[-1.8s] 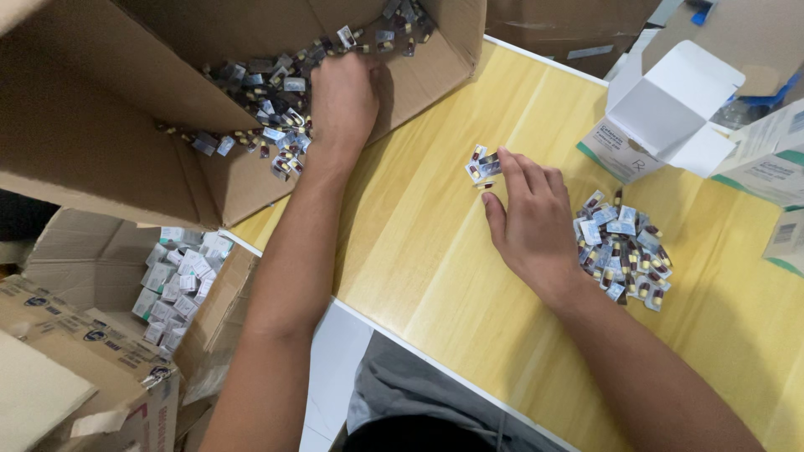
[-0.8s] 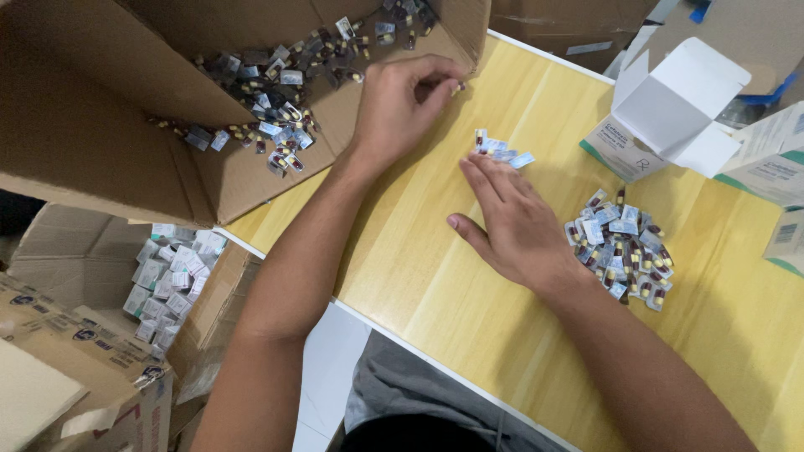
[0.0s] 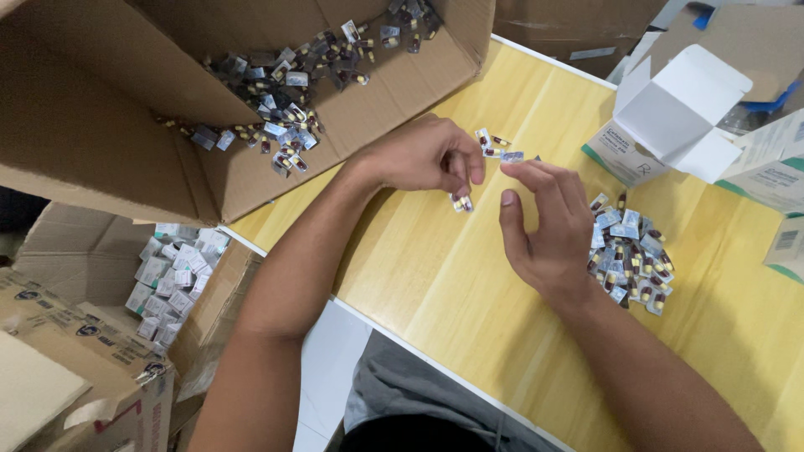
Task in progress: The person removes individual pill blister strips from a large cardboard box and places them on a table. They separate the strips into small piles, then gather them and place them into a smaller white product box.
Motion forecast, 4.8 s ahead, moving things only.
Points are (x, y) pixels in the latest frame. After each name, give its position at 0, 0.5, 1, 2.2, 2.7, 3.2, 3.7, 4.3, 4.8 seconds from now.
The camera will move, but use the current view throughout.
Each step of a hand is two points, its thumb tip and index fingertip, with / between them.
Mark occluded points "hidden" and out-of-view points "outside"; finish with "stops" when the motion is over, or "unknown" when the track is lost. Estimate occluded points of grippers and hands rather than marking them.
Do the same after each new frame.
single capsule blister: hidden hidden (383, 97) (475, 180) (476, 195) stops
single capsule blister: hidden hidden hidden hidden hidden hidden (359, 71) (463, 183) (462, 187)
left hand: (458, 187)/(472, 182) (357, 63)/(357, 51) (356, 65)/(361, 52) (469, 182)/(474, 174) (360, 67)/(361, 48) (337, 77)/(346, 68) (349, 79)/(366, 51) (464, 178)/(477, 163) (481, 147)/(496, 125)
right hand: (511, 190)/(511, 165) (506, 190)/(507, 166) (505, 188)/(504, 167) (527, 184)/(523, 165) (523, 184)/(518, 165) (524, 184)/(515, 167) (520, 186)/(517, 168) (504, 190)/(509, 169) (491, 201)/(503, 158)

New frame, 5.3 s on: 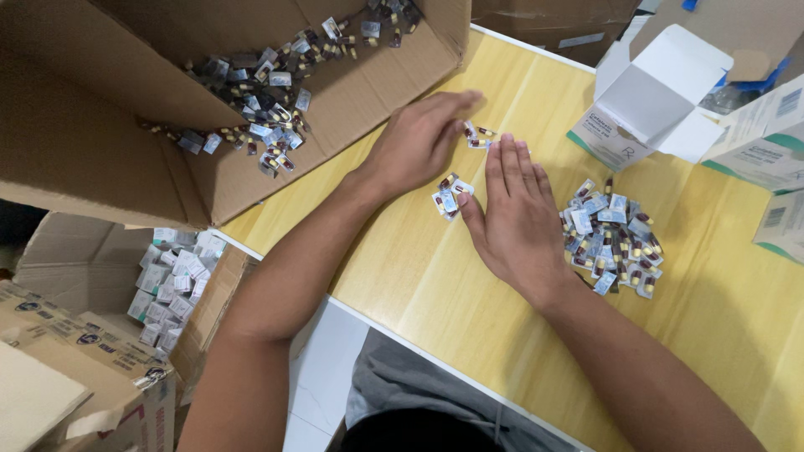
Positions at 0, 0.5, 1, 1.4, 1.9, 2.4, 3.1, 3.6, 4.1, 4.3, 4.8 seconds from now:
small bunch of capsule blisters: (480, 137) (477, 141) (474, 147) (465, 168) (448, 189) (462, 178) (473, 161) (475, 158) (479, 165) (475, 165) (476, 171)
left hand: (459, 127)/(473, 100) (453, 139)/(482, 124) (454, 142)/(485, 134) (459, 163)/(467, 148) (430, 98)/(435, 89) (433, 182)/(450, 131) (463, 185)/(478, 135) (479, 214)/(491, 112) (492, 198)/(499, 131) (490, 197)/(500, 135) (472, 172)/(497, 96)
right hand: (463, 196)/(497, 146) (479, 197)/(490, 147) (479, 199)/(487, 149) (494, 196)/(485, 154) (436, 210)/(430, 170) (462, 217)/(479, 160) (484, 183)/(489, 141) (492, 186)/(503, 131) (499, 183)/(510, 126) (498, 183)/(511, 126) (465, 189)/(498, 134)

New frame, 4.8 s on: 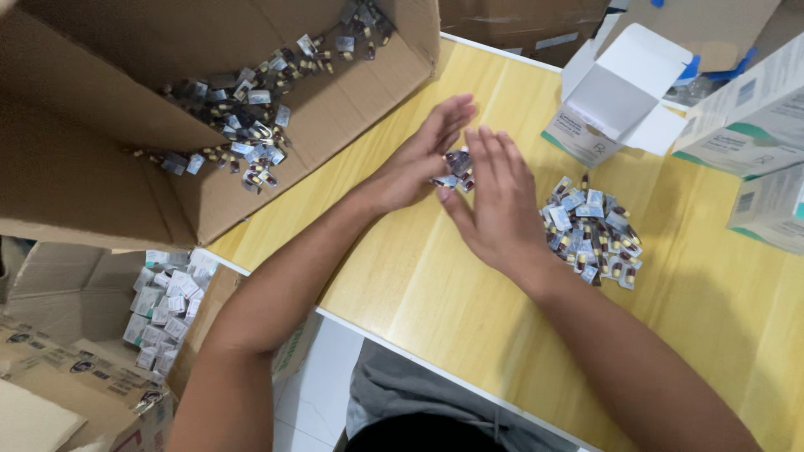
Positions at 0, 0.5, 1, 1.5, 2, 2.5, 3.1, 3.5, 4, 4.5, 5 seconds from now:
small bunch of capsule blisters: (456, 171) (451, 183) (520, 202) (525, 215) hidden hidden hidden hidden hidden hidden hidden
large pile of capsule blisters: (592, 232) (592, 232) (592, 232) (563, 216) (551, 231) (562, 240) (559, 238) (556, 243) (546, 239) stops
single capsule blister: hidden hidden hidden hidden hidden hidden hidden (594, 243) (612, 236) (631, 229) (665, 192)
left hand: (453, 172)/(472, 95) (446, 140)/(468, 105) (529, 214)/(534, 141) (497, 280)/(523, 148) (539, 291)/(570, 168) (581, 290)/(610, 195) (577, 271)/(608, 226) (577, 271)/(601, 223) (574, 276)/(604, 228) (572, 274)/(606, 227) (571, 271)/(593, 223)
right hand: (447, 189)/(475, 133) (436, 205)/(448, 158) (520, 234)/(538, 173) (540, 275)/(594, 172) (615, 213)/(608, 181) (593, 271)/(594, 213) (616, 266)/(624, 231) (613, 257)/(618, 238) (614, 270)/(608, 252) (650, 237)/(656, 226) (612, 261)/(601, 231)

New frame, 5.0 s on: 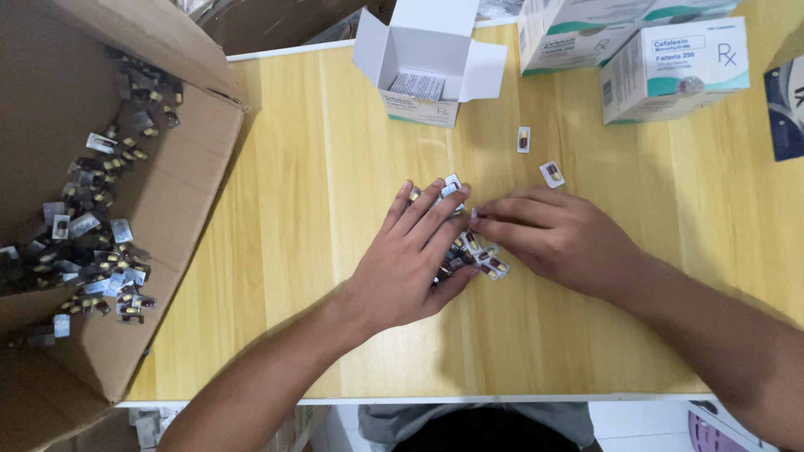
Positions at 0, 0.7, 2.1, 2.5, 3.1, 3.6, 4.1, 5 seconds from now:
left hand: (474, 271)/(469, 214) (473, 274)/(468, 221) (467, 265)/(465, 236) (469, 266)/(463, 237) (468, 266)/(462, 238) (467, 266)/(461, 238) (466, 266)/(462, 236) (466, 266)/(454, 234)
right hand: (507, 240)/(479, 221) (541, 180)/(532, 169) (533, 192)/(522, 184) (562, 161)/(572, 156) (517, 216)/(528, 190) (543, 181)/(527, 162) (535, 164)/(542, 152) (557, 172)/(566, 163)

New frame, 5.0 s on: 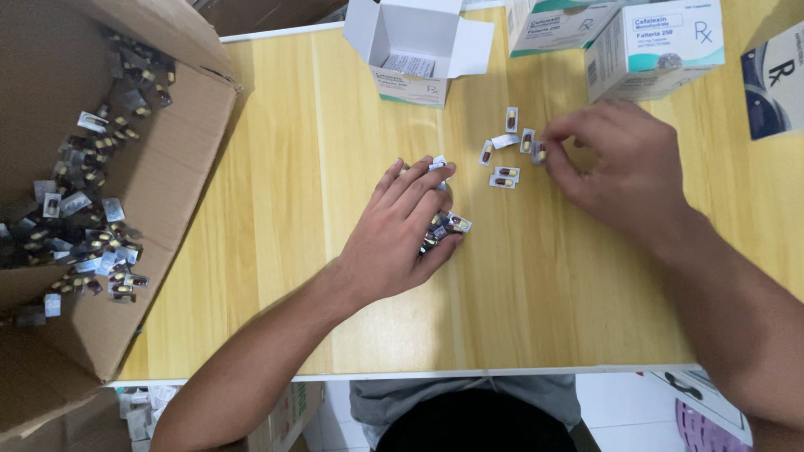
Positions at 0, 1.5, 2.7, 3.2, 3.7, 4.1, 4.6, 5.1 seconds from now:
small group of capsule blisters: (513, 153) (513, 153) (499, 150) (540, 131) (540, 131) (547, 112) (538, 112) (525, 117)
left hand: (456, 239)/(444, 208) (471, 264)/(442, 208) (461, 237)/(441, 217) stops
right hand: (543, 145)/(551, 136) (468, 254)/(450, 244) (497, 154)/(493, 138) (543, 202)/(541, 188) (473, 226)/(459, 178) (507, 176)/(508, 124) (579, 132)/(578, 118) (514, 198)/(484, 163)

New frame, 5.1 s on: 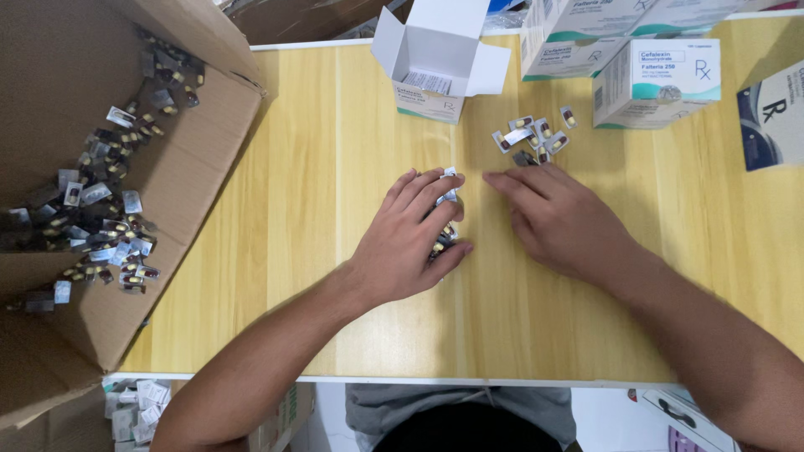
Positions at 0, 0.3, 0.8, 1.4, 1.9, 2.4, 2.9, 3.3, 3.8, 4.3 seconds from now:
single capsule blister: hidden hidden hidden (452, 177) (456, 169) (461, 166) (494, 180) stops
right hand: (518, 214)/(492, 178) (530, 182)/(513, 143) (508, 189)/(502, 146) (478, 229)/(460, 204) (497, 199)/(486, 187) (499, 198)/(464, 170) (498, 198)/(488, 166) (478, 221)/(453, 190) (488, 221)/(459, 200) (489, 224)/(461, 202)

